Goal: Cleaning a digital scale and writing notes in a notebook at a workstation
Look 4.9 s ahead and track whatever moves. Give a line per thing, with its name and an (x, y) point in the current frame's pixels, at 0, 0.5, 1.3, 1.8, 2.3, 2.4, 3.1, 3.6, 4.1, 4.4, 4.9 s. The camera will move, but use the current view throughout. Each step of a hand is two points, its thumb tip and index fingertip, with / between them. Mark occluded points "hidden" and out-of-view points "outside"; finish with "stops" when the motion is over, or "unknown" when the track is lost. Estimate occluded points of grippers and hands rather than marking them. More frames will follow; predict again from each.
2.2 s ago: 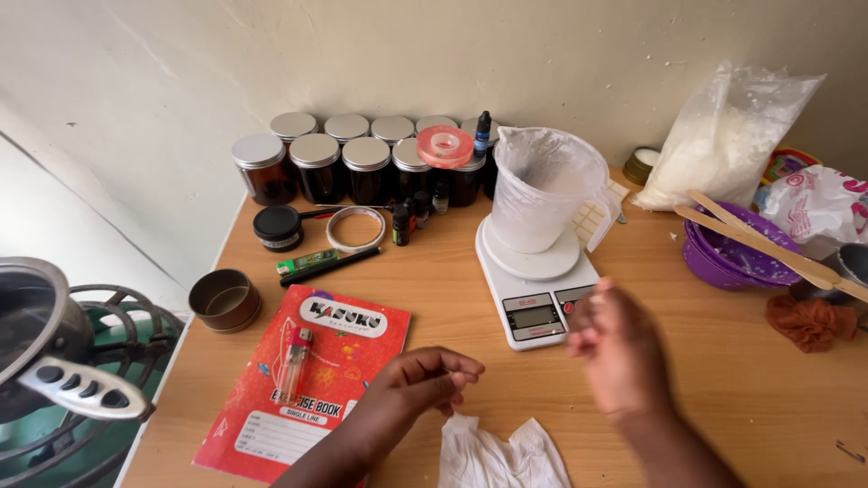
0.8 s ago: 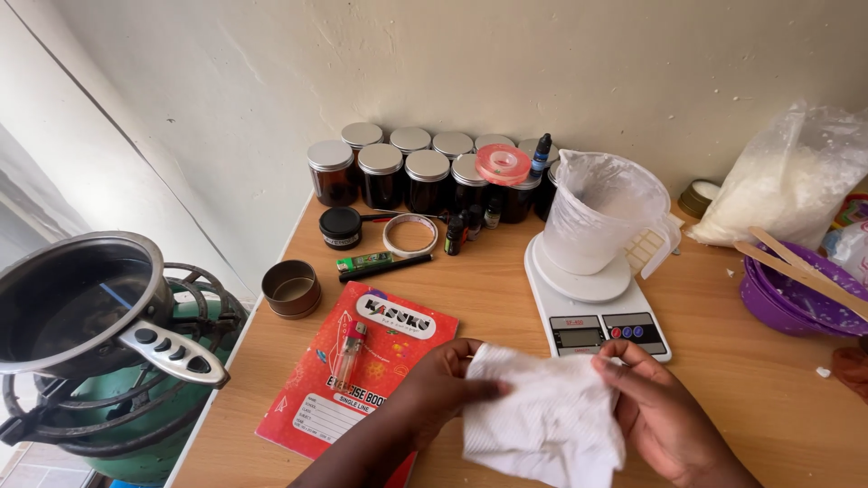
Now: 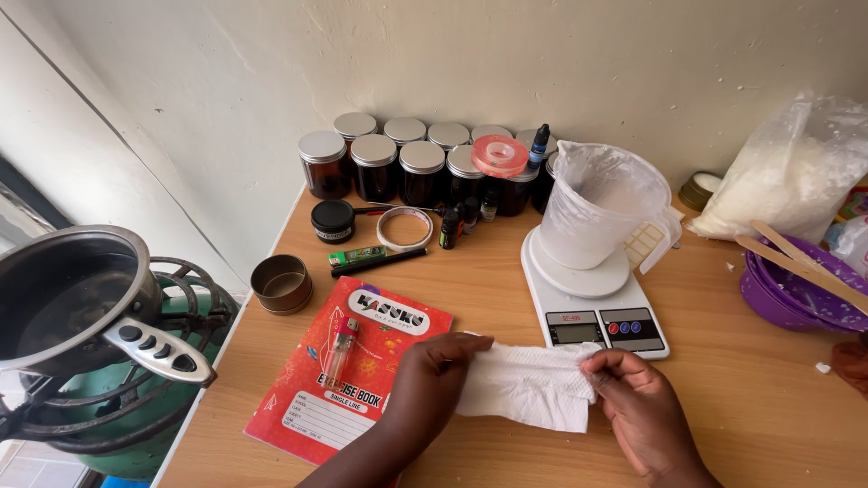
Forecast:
white paper tissue: (529, 384) (541, 408) (523, 403) (539, 415) (663, 386) (683, 382) (792, 357) (808, 371) stops
white digital scale: (591, 300) (591, 300) (591, 300) (591, 300) (591, 300) (591, 300) (591, 300) (592, 302) (566, 316) (541, 323) (535, 314)
translucent plastic measuring jug: (601, 206) (601, 206) (601, 206) (601, 206) (601, 206) (601, 206) (601, 206) (603, 208) (587, 218) (557, 222) (548, 214)
left hand: (475, 358)/(491, 348) (501, 416)/(507, 400) (523, 414)/(524, 380) (524, 411)/(517, 395) (444, 328)/(469, 349) (445, 331)/(471, 352) (375, 344)/(371, 328) (348, 343)/(369, 324) (478, 368)/(468, 312) (490, 390)/(493, 346) (487, 380)/(488, 339)
right hand: (590, 372)/(590, 363) (577, 404)/(585, 400) (540, 406)/(532, 364) (572, 400)/(546, 355) unknown

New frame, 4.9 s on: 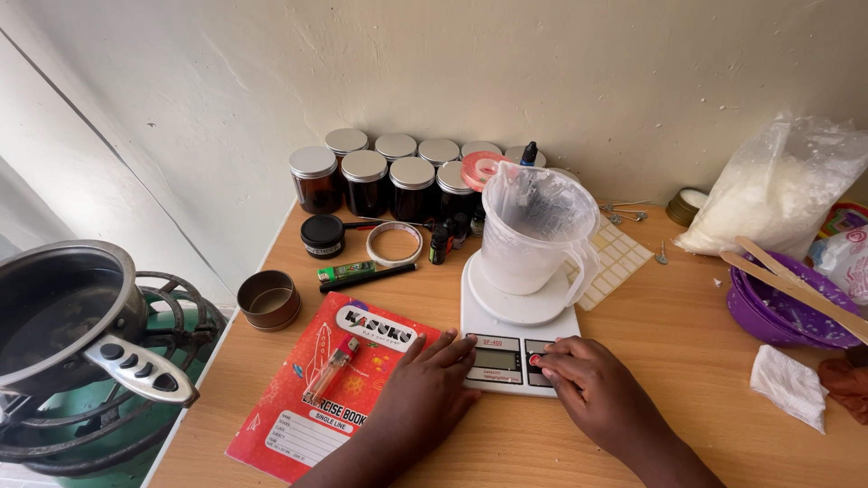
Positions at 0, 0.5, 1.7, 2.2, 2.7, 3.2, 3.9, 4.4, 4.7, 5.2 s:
white digital scale: (522, 328) (529, 327) (529, 327) (529, 327) (529, 327) (529, 327) (531, 326) (531, 326) (536, 329) (562, 320)
translucent plastic measuring jug: (534, 229) (540, 228) (540, 228) (540, 228) (540, 228) (540, 228) (542, 227) (542, 228) (543, 231) (575, 227)
left hand: (474, 395)/(476, 353) (474, 401)/(478, 348) (468, 396)/(475, 347) (469, 404)/(476, 345) (469, 404)/(476, 345) (469, 401)/(477, 345) (455, 411)/(451, 323) (447, 380)/(421, 320) (403, 353)/(383, 300) (393, 384)/(338, 312)
right hand: (548, 372)/(536, 358) (552, 367)/(541, 357) (588, 343)/(575, 337) (590, 343)/(576, 334) (589, 342)/(577, 334) (589, 341)/(578, 335) (566, 354)/(586, 307) (547, 375)/(573, 314) (552, 374)/(568, 317) (544, 387)/(554, 328)

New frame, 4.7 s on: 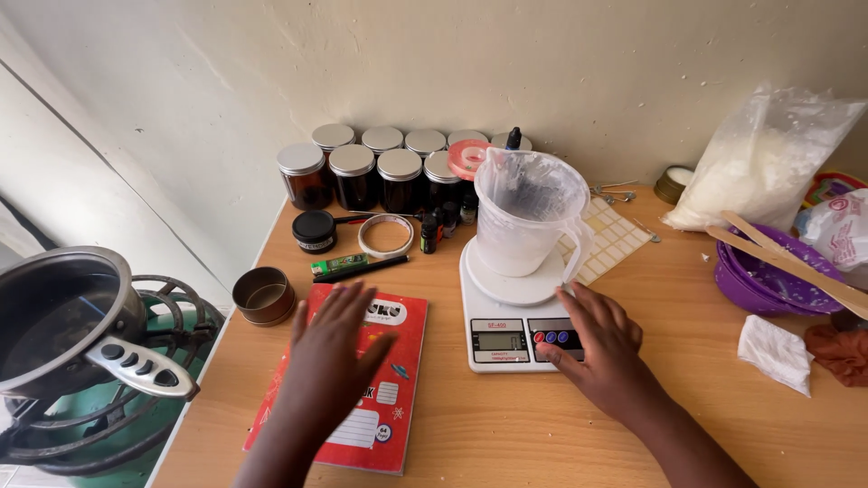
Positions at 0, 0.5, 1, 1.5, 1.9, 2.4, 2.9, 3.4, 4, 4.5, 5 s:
white digital scale: (522, 308) (547, 297) (565, 296) (570, 288) stops
translucent plastic measuring jug: (526, 213) (557, 207) (572, 205) stops
red exercise book: (342, 374) (344, 373) (377, 370) (441, 382) (451, 381) (470, 385) (529, 350) (520, 349) (504, 347) (467, 366) (469, 366)
clear lighter with red top: hidden hidden hidden (371, 332) (369, 322) (388, 329) (372, 322) (333, 319) (298, 333) stops
left hand: (394, 338)/(373, 288) (387, 368)/(331, 302) (380, 348)/(349, 327) (378, 336)/(361, 347) (377, 331)/(365, 340) (393, 334)/(384, 348) (382, 336)/(375, 330) (342, 333)/(331, 322) (341, 286)/(395, 300) (348, 339)/(365, 312) (353, 320)/(342, 257)
right hand: (541, 351)/(555, 296) (534, 365)/(543, 308) (555, 339)/(564, 324) (495, 396)/(494, 377) (506, 383)/(502, 365) (521, 373)/(525, 338) (586, 323)/(577, 303) (563, 356)/(572, 344) (534, 423)/(524, 383) (490, 446)/(476, 380) (500, 399)/(504, 390)

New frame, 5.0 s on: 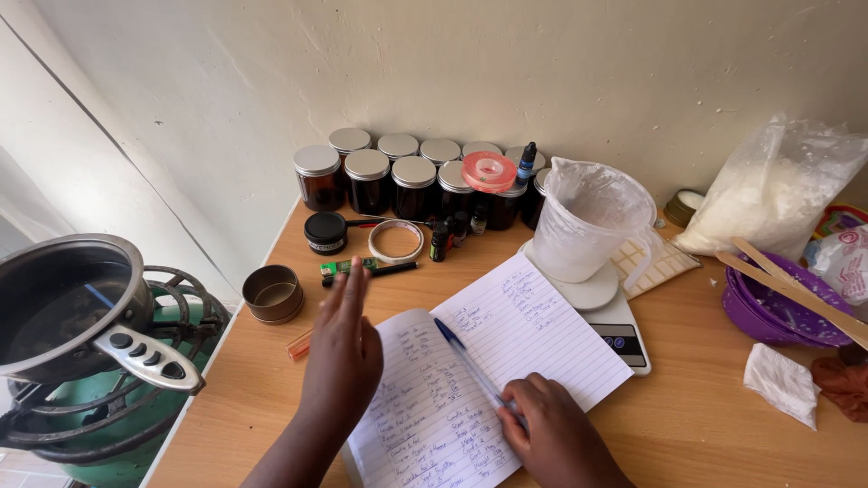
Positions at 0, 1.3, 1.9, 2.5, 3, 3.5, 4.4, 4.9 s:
translucent plastic measuring jug: (590, 220) (590, 220) (590, 220) (590, 220) (590, 220) (590, 220) (612, 214) (607, 212)
red exercise book: (477, 377) (477, 377) (476, 378) (470, 379) (430, 382) (406, 376) (405, 384) (419, 380)
blue ballpoint pen: (477, 373) (620, 397) (527, 396) (621, 357) (586, 320) (598, 323) (568, 355) (543, 386)
left hand: (365, 326)/(358, 262) (436, 343)/(458, 320) (479, 448)/(453, 341) (479, 484)/(493, 394) (481, 456)/(462, 386) (460, 424)/(433, 403) (465, 443)/(445, 408) (485, 456)/(463, 388)
right hand: (505, 414)/(510, 405) (592, 349)/(603, 346) (492, 383)/(484, 359) (600, 318)/(537, 342) (530, 322)/(512, 338) (528, 310)/(514, 319) (541, 321)/(529, 308) (511, 344)/(502, 332)

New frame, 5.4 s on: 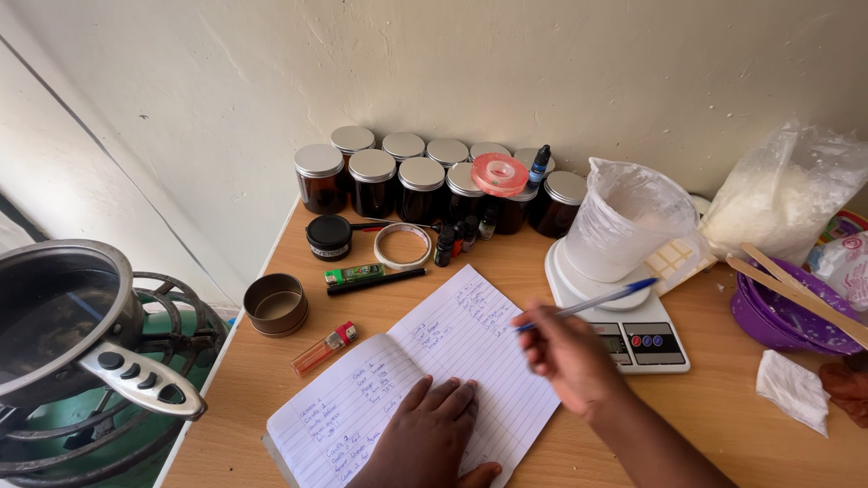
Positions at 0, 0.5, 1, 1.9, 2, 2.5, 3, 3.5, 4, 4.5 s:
blue ballpoint pen: (586, 305) (539, 316) (494, 307) (486, 317) (488, 314) (490, 316) (486, 316) stops
left hand: (499, 473)/(477, 399) (498, 470)/(467, 395) (485, 440)/(455, 381) (477, 433)/(443, 371) stops
right hand: (537, 305)/(519, 326) (479, 331)/(492, 344) (435, 329)/(451, 342) (430, 341)/(450, 353) stops

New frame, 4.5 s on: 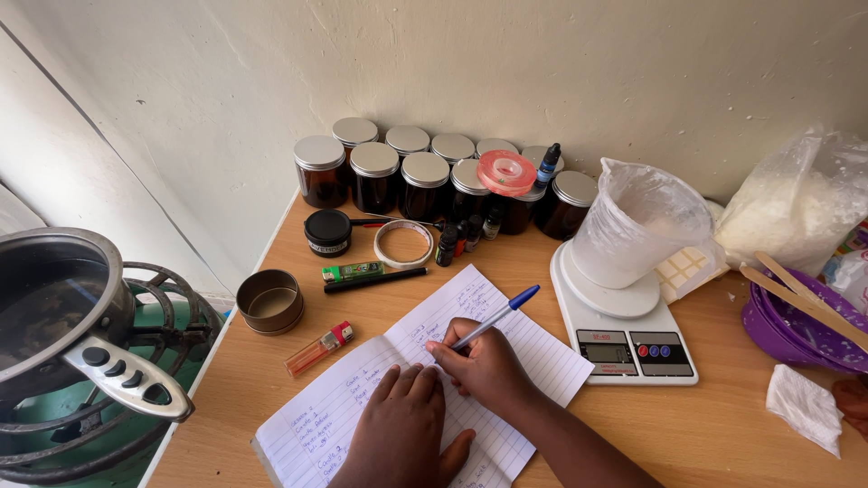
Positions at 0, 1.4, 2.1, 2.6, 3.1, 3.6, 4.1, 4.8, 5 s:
blue ballpoint pen: (487, 324) (493, 316) (493, 313) (497, 315) (498, 311) (430, 303) (397, 345) stops
black marker pen: (376, 279) (376, 279) (376, 279) (376, 279) (376, 279) (376, 279) (370, 278) (465, 328) (474, 325)
left hand: (473, 436)/(440, 377) (472, 436)/(441, 380) (472, 437)/(441, 379) (473, 437)/(442, 379) (472, 436)/(440, 377) (475, 432)/(447, 405) (481, 428)/(446, 436) (438, 359)/(426, 359) (444, 346)/(432, 388)
right hand: (427, 342)/(449, 359) (434, 336)/(452, 353) (438, 336)/(457, 352) (442, 331)/(458, 349) (442, 331)/(459, 348) (420, 350)/(467, 368) (398, 283)/(388, 270) (426, 312)/(437, 340) (438, 322)/(449, 339)

